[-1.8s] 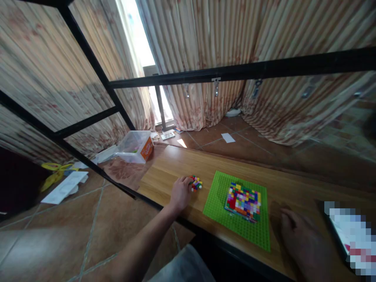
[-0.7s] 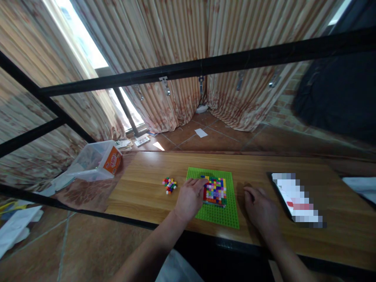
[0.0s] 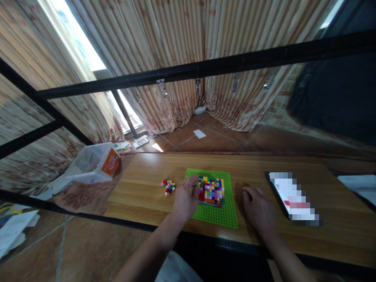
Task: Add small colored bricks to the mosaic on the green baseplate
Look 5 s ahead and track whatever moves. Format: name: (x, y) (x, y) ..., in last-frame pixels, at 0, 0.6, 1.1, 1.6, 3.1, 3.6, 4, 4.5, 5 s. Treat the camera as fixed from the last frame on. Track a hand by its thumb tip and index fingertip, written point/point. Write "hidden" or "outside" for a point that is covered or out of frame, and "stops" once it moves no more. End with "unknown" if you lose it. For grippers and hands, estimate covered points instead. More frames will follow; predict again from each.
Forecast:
small pale pink brick: hidden hidden hidden hidden hidden (180, 194) (180, 193) (198, 185) (199, 184)
left hand: (196, 187)/(200, 177) (201, 182)/(201, 176) (202, 183)/(201, 176) (172, 190)/(176, 188) (180, 195)/(185, 193) (180, 194)/(184, 196) (179, 196)/(182, 197) (196, 188)/(201, 186) (197, 187)/(198, 178)

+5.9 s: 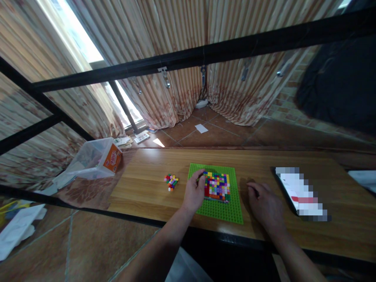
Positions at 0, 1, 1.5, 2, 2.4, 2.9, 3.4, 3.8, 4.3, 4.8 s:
small white brick: hidden hidden hidden (197, 188) (202, 179) (203, 178) (204, 178) (203, 179) (203, 179) hidden
left hand: (203, 176)/(206, 170) (168, 192)/(172, 188) (167, 186)/(171, 187) (198, 190)/(205, 188) (200, 184)/(204, 176) (201, 185)/(205, 176) (200, 183)/(205, 176) (203, 182)/(201, 174) (205, 183)/(203, 174) (206, 182)/(204, 176)

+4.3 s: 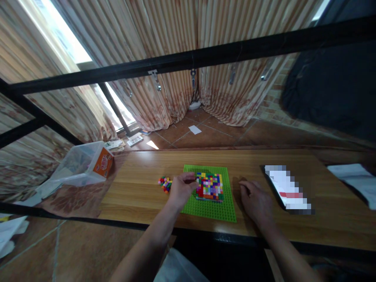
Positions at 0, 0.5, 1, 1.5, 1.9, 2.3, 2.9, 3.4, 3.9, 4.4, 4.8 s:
left hand: (199, 185)/(196, 176) (200, 184)/(197, 178) (187, 182)/(187, 179) (152, 197)/(156, 190) (159, 185)/(165, 179) (161, 190)/(170, 185) (167, 182)/(169, 184) (198, 187)/(203, 184) (201, 184)/(205, 185) (203, 184)/(206, 185) (202, 186)/(205, 177)

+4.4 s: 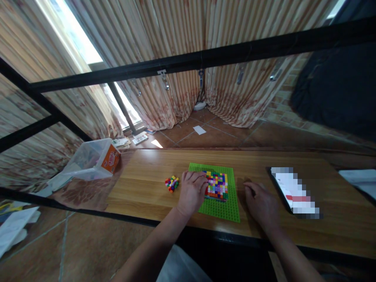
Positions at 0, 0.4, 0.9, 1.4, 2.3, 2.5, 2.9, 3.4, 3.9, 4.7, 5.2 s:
small yellow brick: hidden hidden hidden hidden hidden hidden hidden hidden hidden (173, 180) (201, 199)
left hand: (208, 183)/(210, 184) (206, 185)/(209, 176) (206, 183)/(203, 170) (207, 182)/(203, 173) (205, 181)/(204, 172) (205, 182)/(204, 172) (206, 181)/(204, 173) (170, 181)/(175, 175) (172, 179)/(177, 180) (178, 175)/(183, 173) (200, 201)/(201, 202)
right hand: (247, 187)/(244, 186) (247, 187)/(244, 185) (247, 187)/(244, 185) (247, 187)/(244, 185) (247, 187)/(244, 185) (247, 187)/(244, 186) (247, 188)/(245, 186) (247, 188)/(245, 186) (247, 188)/(246, 186) (247, 186)/(243, 185) (257, 184)/(250, 180)

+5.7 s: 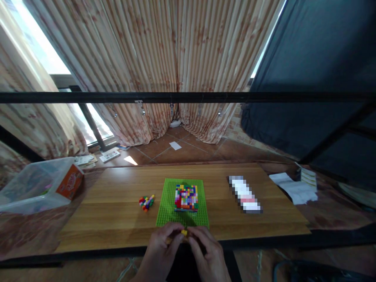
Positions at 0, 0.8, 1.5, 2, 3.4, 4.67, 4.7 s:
small yellow brick: (184, 233) (187, 228) (183, 198) hidden hidden (167, 214) (168, 213)
left hand: (183, 234)/(186, 233) (183, 230)/(188, 229) (178, 215)/(178, 197) (178, 217)/(181, 198) (154, 220)/(156, 204) (153, 204)/(153, 192) (153, 204)/(153, 192)
right hand: (190, 240)/(184, 232) (189, 231)/(185, 229) (184, 198)/(182, 197) (184, 202)/(182, 197) (170, 218)/(164, 209) (167, 211)/(165, 216) (168, 211)/(167, 217)

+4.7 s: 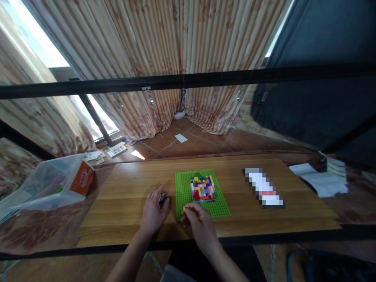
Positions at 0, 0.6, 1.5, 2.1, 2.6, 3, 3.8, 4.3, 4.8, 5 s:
small yellow brick: (184, 208) (219, 202) (199, 186) stops
small dark blue brick: hidden hidden hidden hidden hidden hidden hidden (174, 204) (199, 198) (206, 192)
left hand: (167, 199)/(165, 187) (167, 198)/(166, 189) (166, 198)/(166, 190) (166, 198)/(167, 190) (166, 199)/(167, 191) (164, 200)/(168, 193) (160, 204)/(165, 191) (161, 200)/(165, 191) stops
right hand: (185, 207)/(184, 213) (222, 202)/(220, 201) (203, 188)/(200, 189) (210, 192)/(202, 188) (207, 193)/(199, 188) (208, 193)/(200, 189) (170, 200)/(164, 201) (175, 205)/(170, 207) (203, 202)/(196, 198) (211, 196)/(207, 192)

